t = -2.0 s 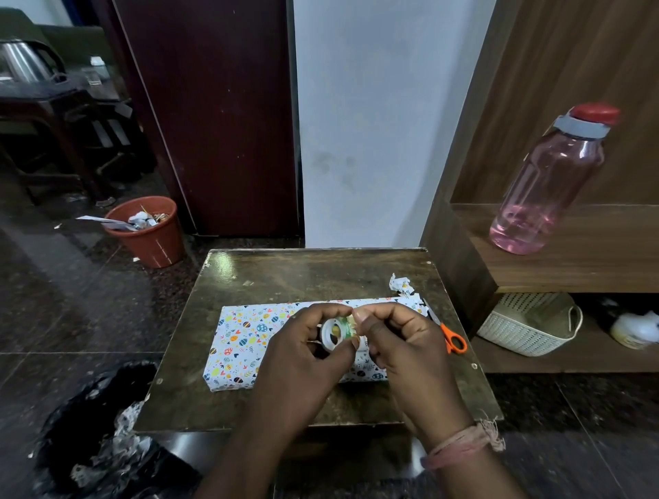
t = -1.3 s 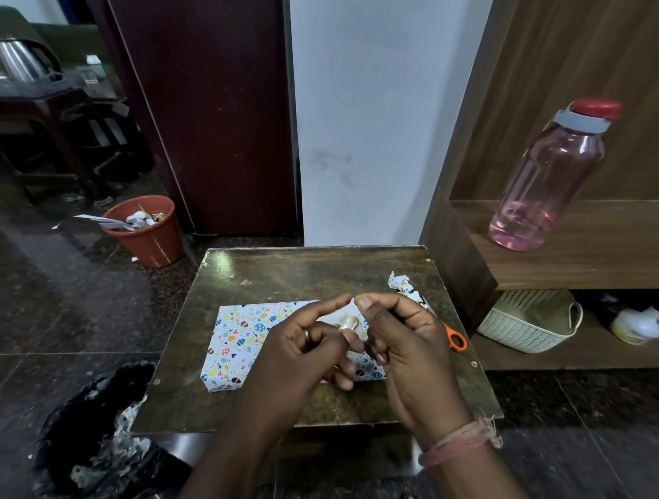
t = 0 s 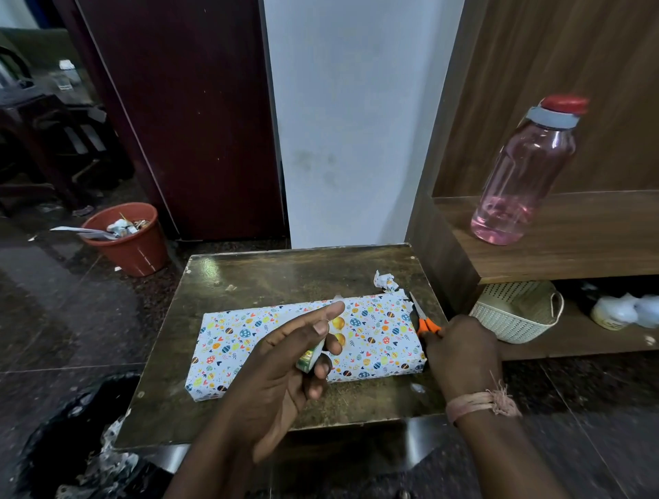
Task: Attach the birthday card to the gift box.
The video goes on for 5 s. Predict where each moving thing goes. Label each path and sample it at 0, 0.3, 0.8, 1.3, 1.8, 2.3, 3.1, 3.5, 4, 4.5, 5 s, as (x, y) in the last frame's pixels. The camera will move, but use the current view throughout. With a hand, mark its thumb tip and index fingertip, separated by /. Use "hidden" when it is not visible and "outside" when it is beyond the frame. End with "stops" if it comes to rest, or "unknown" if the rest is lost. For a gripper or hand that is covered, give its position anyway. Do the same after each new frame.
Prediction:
small roll of clear tape: (311, 355) (309, 356) (306, 353) (297, 348) (302, 354) (305, 355) (317, 342) (320, 334) (311, 330) (297, 317) (390, 287)
orange-handled scissors: (424, 320) (428, 299) (357, 314) (347, 365) (342, 354) (349, 351) (425, 319) (422, 321) (417, 325) stops
strip of clear tape: hidden hidden hidden hidden hidden (333, 310) (321, 294) (313, 287) (306, 293) (285, 278) (282, 278)
left hand: (327, 331)/(347, 307) (327, 333)/(346, 308) (322, 330)/(342, 306) (318, 324)/(333, 299) (319, 333)/(343, 309) (322, 338)/(345, 316) (320, 331)/(329, 299) (327, 340)/(321, 291) (325, 337)/(315, 296) (302, 321)/(298, 281) (296, 303)/(293, 283)
right hand: (425, 330)/(439, 343) (424, 310)/(434, 337) (371, 332)/(363, 339) (360, 394)/(349, 401) (354, 381)/(342, 393) (359, 377)/(354, 387) (424, 322)/(441, 346) (345, 303)/(337, 311) (327, 310)/(323, 318) (315, 317)/(321, 288) (391, 305)/(407, 286)

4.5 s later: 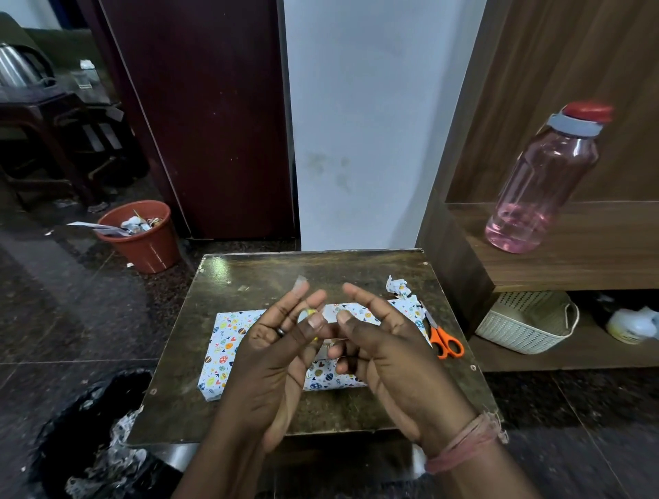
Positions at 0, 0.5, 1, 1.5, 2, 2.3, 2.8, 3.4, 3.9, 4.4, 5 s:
small roll of clear tape: (312, 320) (405, 293) (441, 313) stops
strip of clear tape: (301, 281) (298, 281) (313, 290) (320, 294) (336, 305) (346, 306) (338, 316) (322, 319) (321, 316) hidden hidden
left hand: (317, 324)/(313, 283) (313, 307)/(308, 286) (309, 319)/(319, 293) (319, 320)/(324, 297) (334, 346)/(344, 312) (345, 343)/(347, 311) (320, 349)/(322, 330) (316, 348)/(323, 335) (316, 344)/(322, 329) (309, 339)/(315, 323) (320, 337)/(335, 328)
right hand: (331, 321)/(336, 292) (406, 311)/(423, 292) (446, 326)/(453, 292) (443, 325)/(444, 295) (349, 304)/(342, 304) (353, 303)/(351, 302) (342, 308)/(336, 318) (330, 314)/(319, 315) (320, 308)/(328, 295) (370, 292)/(372, 299) (455, 329)/(438, 312)

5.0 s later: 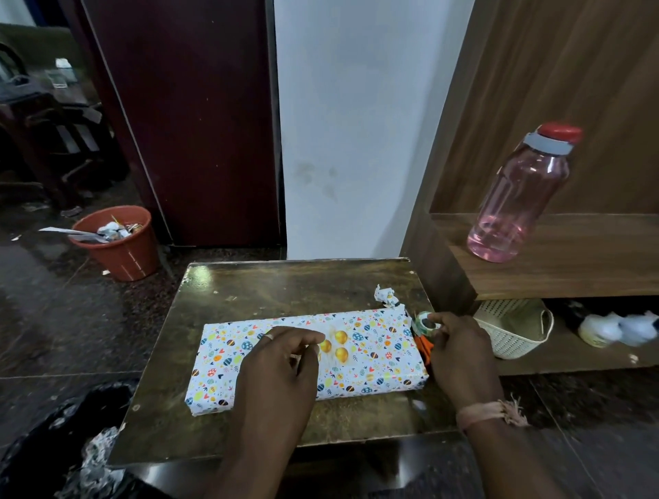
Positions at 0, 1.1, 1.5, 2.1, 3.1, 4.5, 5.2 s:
small roll of clear tape: (425, 324) (346, 332) (343, 349) (323, 359) hidden hidden (305, 354)
left hand: (312, 348)/(327, 338) (357, 349)/(349, 311) (348, 367)/(361, 326) (339, 341)/(354, 350) (333, 341)/(346, 347) (351, 353)/(356, 328) (307, 323)/(329, 313)
right hand: (442, 337)/(425, 320) (364, 348)/(355, 348) (361, 338)/(357, 345) (359, 332)/(355, 336) (367, 317)/(358, 326) (359, 328)/(356, 335) (426, 333)/(426, 351)

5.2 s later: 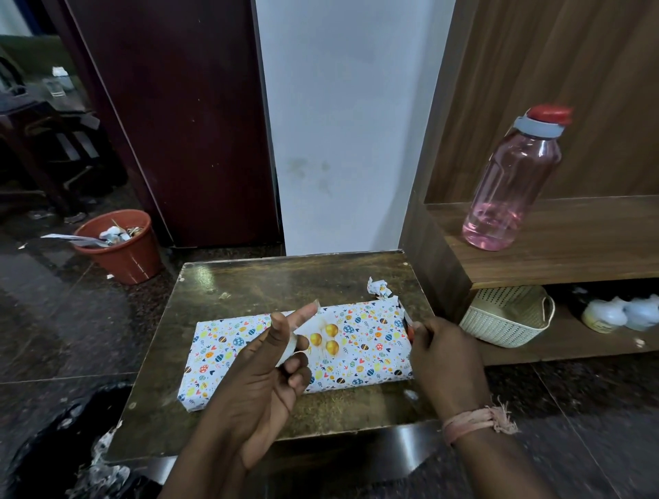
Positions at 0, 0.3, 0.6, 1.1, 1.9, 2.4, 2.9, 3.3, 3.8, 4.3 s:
small roll of clear tape: (288, 348) (278, 345) (276, 344) (279, 345) (282, 349) (288, 351) (298, 337) (303, 335) (306, 340) (306, 340)
orange-handled scissors: (410, 328) (412, 328) (422, 332) (360, 304) (318, 366) (327, 356) (426, 305) (418, 340) (411, 342) (413, 342)
strip of clear tape: hidden hidden hidden hidden hidden (318, 311) (309, 300) (312, 303) (315, 306) (317, 306)
left hand: (286, 316)/(315, 307) (265, 313)/(309, 305) (263, 313)/(308, 303) (270, 311)/(311, 306) (267, 302)/(314, 306) (274, 316)/(321, 311) (303, 331)/(317, 304) (321, 339)/(316, 306) stops
right hand: (418, 324)/(418, 341) (415, 336)/(427, 350) (426, 340)/(441, 359) (368, 331)/(361, 342) (327, 393)/(323, 411) (335, 386)/(335, 400) (416, 320)/(429, 349) (428, 343)/(441, 359) (424, 337)/(436, 354) (425, 346)/(423, 355)

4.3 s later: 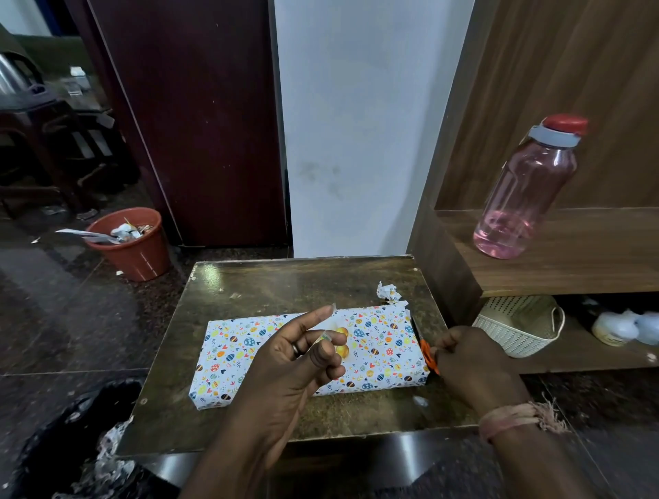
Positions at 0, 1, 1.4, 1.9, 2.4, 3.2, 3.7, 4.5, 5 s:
small roll of clear tape: (320, 342) (325, 352) (311, 340) (309, 332) (325, 332) (434, 325) stops
strip of clear tape: (332, 309) (335, 311) (320, 301) (308, 295) (321, 304) (326, 315) (321, 315) (310, 327) (289, 341)
left hand: (341, 344)/(331, 310) (358, 356)/(341, 313) (343, 341)/(326, 300) (339, 338)/(316, 297) (325, 324)/(333, 308) (297, 313)/(331, 313) (295, 310)/(329, 315) (274, 305)/(306, 322) (260, 330)/(270, 321)
right hand: (435, 352)/(434, 362) (339, 338)/(338, 338) (338, 333)/(336, 341) (326, 330)/(322, 334) (330, 333)/(334, 303) (444, 319)/(454, 320) (417, 305)/(417, 309) (320, 325)/(319, 330) (300, 337)/(286, 347)

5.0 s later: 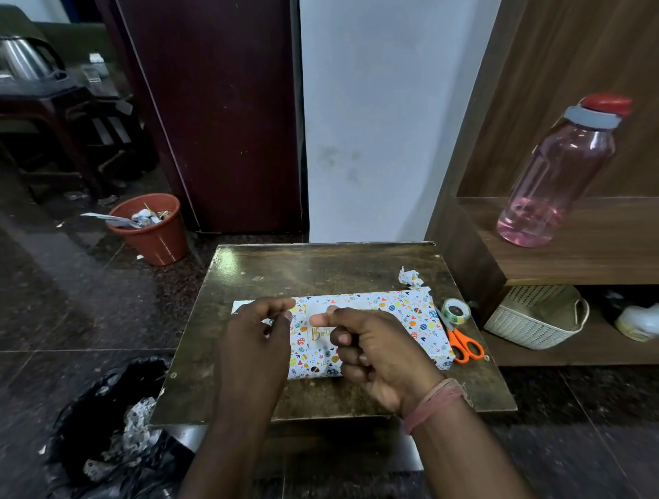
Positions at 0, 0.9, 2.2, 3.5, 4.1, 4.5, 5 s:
left hand: (286, 310)/(297, 302) (287, 346)/(306, 320) (306, 333)/(299, 310) (300, 333)/(295, 309) (337, 356)/(310, 320) (351, 414)/(326, 367) (330, 365)/(300, 340)
right hand: (326, 318)/(311, 327) (335, 305)/(320, 331) (315, 322)/(316, 330) (330, 308)/(328, 322) (345, 326)/(336, 319) (350, 327)/(342, 323) (354, 325)/(346, 323)

